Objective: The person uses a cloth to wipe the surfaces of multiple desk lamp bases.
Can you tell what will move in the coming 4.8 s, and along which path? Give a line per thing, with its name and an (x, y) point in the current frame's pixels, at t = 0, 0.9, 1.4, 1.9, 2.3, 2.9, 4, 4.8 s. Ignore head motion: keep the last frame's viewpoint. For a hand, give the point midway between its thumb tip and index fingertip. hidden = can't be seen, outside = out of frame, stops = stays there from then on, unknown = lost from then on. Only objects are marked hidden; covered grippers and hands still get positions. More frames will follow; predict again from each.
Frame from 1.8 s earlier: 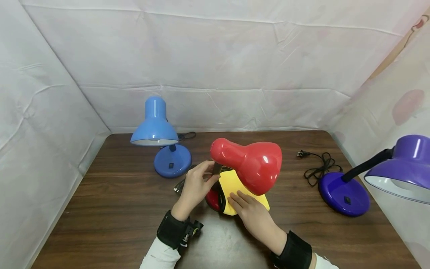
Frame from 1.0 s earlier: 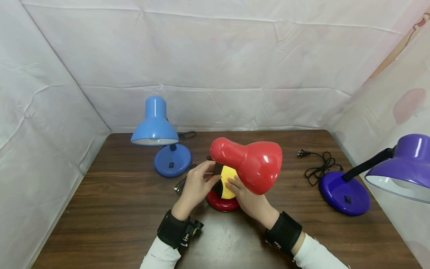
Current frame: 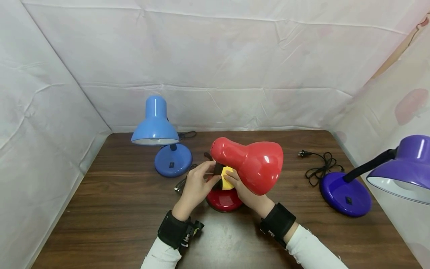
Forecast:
yellow cloth with black trim: (228, 179) (235, 182) (239, 190) (236, 183) (230, 177) (227, 176) (239, 189) (229, 177)
right hand: (226, 181) (232, 199) (231, 211) (229, 204) (230, 188) (227, 178) (231, 210) (230, 184)

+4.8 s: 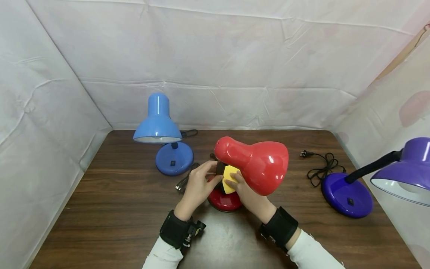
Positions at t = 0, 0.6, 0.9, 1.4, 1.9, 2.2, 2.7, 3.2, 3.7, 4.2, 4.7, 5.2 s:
yellow cloth with black trim: (231, 176) (229, 175) (230, 175) (233, 177) (240, 185) (241, 190) (237, 181) (230, 177) (229, 175) (233, 177) (240, 187) (240, 186)
right hand: (232, 183) (230, 176) (232, 182) (232, 193) (233, 205) (234, 211) (234, 200) (230, 183) (227, 180) (232, 194) (234, 208) (235, 207)

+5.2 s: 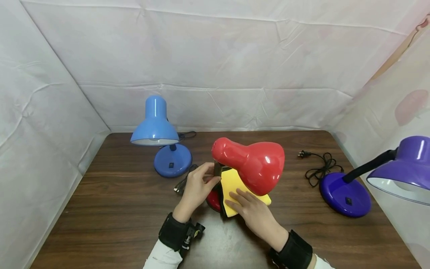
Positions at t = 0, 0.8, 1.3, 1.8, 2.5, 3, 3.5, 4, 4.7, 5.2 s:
yellow cloth with black trim: (239, 187) (228, 177) (227, 175) (228, 177) (238, 186) (239, 189) (234, 182) (227, 177) (228, 178) (231, 179)
right hand: (233, 208) (228, 183) (224, 178) (228, 185) (233, 206) (233, 210) (232, 200) (227, 185) (227, 186) (230, 196)

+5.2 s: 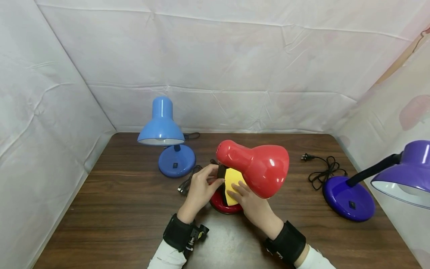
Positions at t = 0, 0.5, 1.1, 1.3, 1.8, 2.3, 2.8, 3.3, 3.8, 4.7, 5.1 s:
yellow cloth with black trim: (234, 180) (242, 189) (237, 182) (233, 179) (231, 178) (232, 178) (238, 183) (242, 191) (237, 183) (232, 177) (238, 183)
right hand: (234, 198) (236, 210) (233, 200) (232, 193) (230, 183) (231, 190) (234, 202) (235, 211) (233, 200) (231, 190) (233, 200)

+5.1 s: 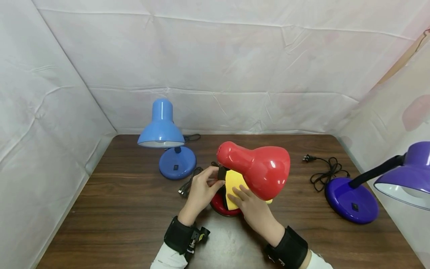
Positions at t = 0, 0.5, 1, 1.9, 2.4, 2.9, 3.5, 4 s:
yellow cloth with black trim: (239, 185) (244, 194) (241, 188) (231, 180) (232, 179) (237, 183) (241, 188) (241, 189)
right hand: (233, 202) (236, 215) (235, 208) (230, 186) (231, 190) (233, 200) (237, 207) (239, 208)

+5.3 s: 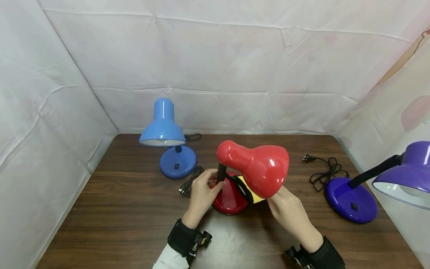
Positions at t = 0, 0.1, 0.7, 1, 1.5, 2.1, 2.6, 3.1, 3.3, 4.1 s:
red desk lamp: (257, 167) (257, 167) (257, 164) (256, 163) (254, 157) (249, 151) (241, 144) (235, 139) (233, 139) (228, 132)
yellow cloth with black trim: (252, 194) (253, 194) (266, 195) (269, 193) (269, 189) stops
left hand: (222, 178) (223, 178) (224, 174) (226, 170) (230, 164) (231, 157) (228, 152) (223, 150) (222, 152) (224, 144)
right hand: (264, 193) (266, 193) (275, 190) (277, 190) (277, 188) (280, 188) stops

